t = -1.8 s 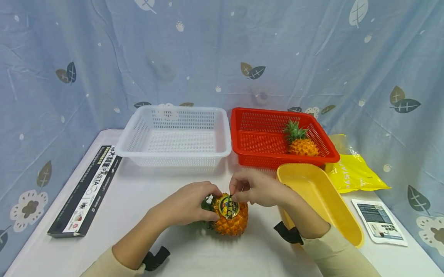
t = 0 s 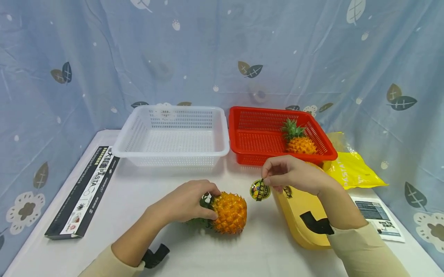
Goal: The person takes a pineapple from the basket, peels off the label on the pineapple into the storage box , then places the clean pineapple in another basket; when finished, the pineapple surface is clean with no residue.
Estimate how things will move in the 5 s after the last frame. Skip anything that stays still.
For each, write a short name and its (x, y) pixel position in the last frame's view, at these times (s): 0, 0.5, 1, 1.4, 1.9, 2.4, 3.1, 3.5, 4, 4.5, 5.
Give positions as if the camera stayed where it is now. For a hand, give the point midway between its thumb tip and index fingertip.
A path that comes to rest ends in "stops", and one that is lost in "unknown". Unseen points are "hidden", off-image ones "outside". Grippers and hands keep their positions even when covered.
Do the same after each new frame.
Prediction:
round black and yellow sticker: (260, 190) (279, 189) (294, 190) (303, 192) (304, 193) (305, 195) (303, 192) stops
right hand: (266, 183) (284, 182) (299, 183) (306, 185) (310, 188) (307, 191) (305, 185) (303, 183) (301, 183) (298, 184) (293, 182)

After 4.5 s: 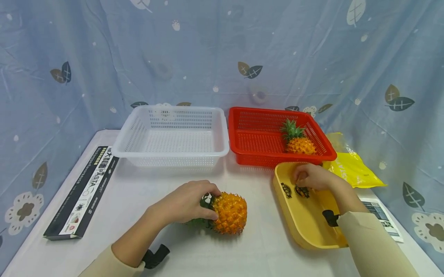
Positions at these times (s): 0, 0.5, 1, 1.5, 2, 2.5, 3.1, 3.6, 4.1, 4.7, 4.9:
left hand: (220, 209) (220, 209) (220, 208) (219, 209) (218, 208) (213, 202) (210, 200) (209, 198) (209, 197) (206, 197) (204, 196)
right hand: (297, 184) (293, 182) (273, 186) (244, 201) (231, 207) (232, 206) (226, 213) (224, 215) stops

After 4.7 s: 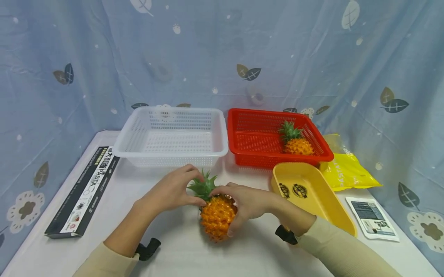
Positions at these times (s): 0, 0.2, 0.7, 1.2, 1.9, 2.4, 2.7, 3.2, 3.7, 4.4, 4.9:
small orange pineapple: (216, 212) (217, 212) (225, 214) (237, 201) (251, 165) (257, 143) (260, 134) (262, 125) (259, 125) (251, 131) (251, 134)
left hand: (205, 196) (203, 195) (186, 176) (165, 163) (141, 158) (124, 156) (120, 156) (117, 155) stops
right hand: (219, 217) (220, 216) (229, 217) (243, 203) (257, 166) (263, 144) (265, 134) (267, 122) (262, 122) (256, 128) (255, 133)

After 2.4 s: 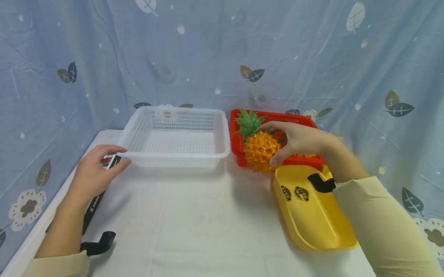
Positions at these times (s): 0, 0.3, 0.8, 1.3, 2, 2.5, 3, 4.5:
small orange pineapple: (260, 145) (263, 136) (265, 126) (262, 127) (254, 132) (254, 135) (252, 139) (254, 142)
left hand: (127, 156) (122, 156) (119, 155) stops
right hand: (266, 146) (268, 136) (270, 124) (265, 124) (258, 130) (257, 134) (256, 138) (259, 142)

